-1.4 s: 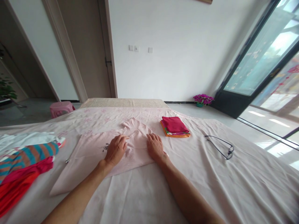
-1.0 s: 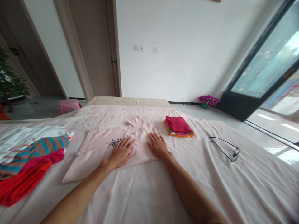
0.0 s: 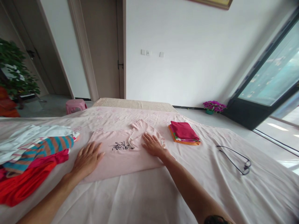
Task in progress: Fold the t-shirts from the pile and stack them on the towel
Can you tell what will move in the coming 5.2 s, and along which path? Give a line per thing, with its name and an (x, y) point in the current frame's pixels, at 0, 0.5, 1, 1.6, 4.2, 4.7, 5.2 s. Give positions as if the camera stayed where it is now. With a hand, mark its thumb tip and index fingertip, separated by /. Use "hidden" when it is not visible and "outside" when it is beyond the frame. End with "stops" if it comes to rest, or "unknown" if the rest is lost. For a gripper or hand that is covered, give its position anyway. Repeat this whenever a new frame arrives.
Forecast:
left hand: (101, 154)/(100, 144) (101, 153)/(100, 144) (101, 153)/(100, 144) (101, 153)/(101, 144) (85, 156)/(90, 154) unknown
right hand: (143, 144)/(143, 136) (148, 138)/(148, 132) (148, 138)/(148, 132) (149, 138)/(148, 132) (159, 154)/(156, 151) (167, 159)/(161, 160) (163, 148)/(156, 146)

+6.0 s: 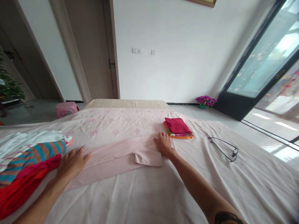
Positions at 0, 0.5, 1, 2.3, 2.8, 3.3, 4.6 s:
light pink t-shirt: (120, 159) (119, 159) (120, 154) (125, 154) (127, 155) (121, 155) (122, 152)
left hand: (88, 155)/(83, 148) (84, 151)/(79, 154) (83, 149)/(78, 145) (129, 141)/(133, 140) (135, 144)/(134, 140) (131, 148)/(136, 148) (111, 149)/(109, 141)
right hand: (156, 138)/(159, 132) (154, 136)/(154, 135) (156, 135)/(156, 133) (154, 137)/(149, 133) (153, 133)/(148, 130) (159, 144)/(153, 144) (141, 145)/(143, 136)

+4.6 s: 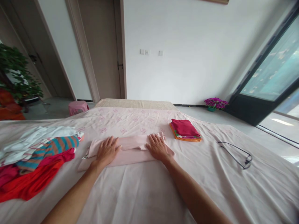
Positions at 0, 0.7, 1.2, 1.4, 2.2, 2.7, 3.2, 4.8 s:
left hand: (119, 147)/(117, 139) (107, 148)/(104, 139) (107, 147)/(105, 139) (107, 147)/(105, 140) (105, 147)/(104, 142) (104, 146)/(104, 142) (104, 147)/(105, 142) (95, 150)/(91, 153)
right hand: (148, 145)/(150, 137) (157, 145)/(160, 138) (160, 145)/(159, 140) (166, 144)/(162, 143) (174, 153)/(176, 158) (174, 148)/(175, 150) (163, 156)/(163, 146) (152, 149)/(151, 141)

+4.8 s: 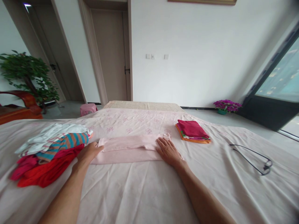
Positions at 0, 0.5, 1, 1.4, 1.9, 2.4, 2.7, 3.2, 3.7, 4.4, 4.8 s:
light pink t-shirt: (131, 149) (135, 149) (147, 149) (152, 148) (151, 149) (150, 148) (151, 147) (151, 147) (151, 147) stops
right hand: (158, 148)/(157, 141) (153, 155)/(149, 145) (154, 154)/(149, 147) (157, 148)/(153, 147) (160, 147)/(156, 143) (158, 158)/(152, 151) (157, 158)/(153, 158) (154, 153)/(151, 145) stops

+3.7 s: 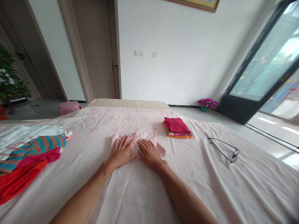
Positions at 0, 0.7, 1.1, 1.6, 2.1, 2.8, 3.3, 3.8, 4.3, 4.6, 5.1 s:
light pink t-shirt: (136, 146) (136, 146) (135, 146) (134, 148) (118, 149) (136, 145) (139, 147) (137, 148) (141, 149) stops
left hand: (136, 155)/(134, 139) (133, 149)/(131, 139) (124, 144)/(121, 136) (119, 146)/(118, 144) (103, 142)/(104, 137) (138, 133)/(135, 128) (133, 135)/(133, 131) (127, 136)/(129, 132) (140, 143)/(138, 135) (142, 146)/(140, 136) (140, 147)/(140, 139)
right hand: (140, 151)/(137, 142) (140, 151)/(137, 142) (140, 150)/(137, 143) (141, 150)/(139, 141) (120, 154)/(120, 145) (144, 128)/(132, 135) (144, 139)/(141, 139) (142, 138)/(139, 140) (143, 138)/(142, 141) (148, 141)/(148, 136) (146, 148)/(145, 140)

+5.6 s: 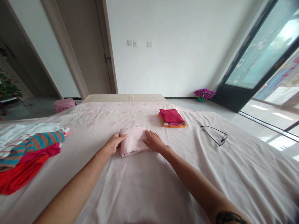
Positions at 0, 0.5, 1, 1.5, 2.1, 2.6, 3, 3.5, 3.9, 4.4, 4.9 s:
light pink t-shirt: (135, 141) (140, 130) (133, 138) (132, 138) (130, 138) (130, 137) (131, 138) (129, 139) (129, 136) (129, 130) hidden
right hand: (145, 140)/(145, 130) (144, 131)/(143, 126) (153, 140)/(144, 137) (143, 140)/(139, 137) (137, 141)/(133, 134) (145, 143)/(140, 143) (134, 138)/(132, 129) (127, 153)/(125, 139) (129, 146)/(123, 133) (139, 129)/(138, 126) (149, 134)/(149, 128)

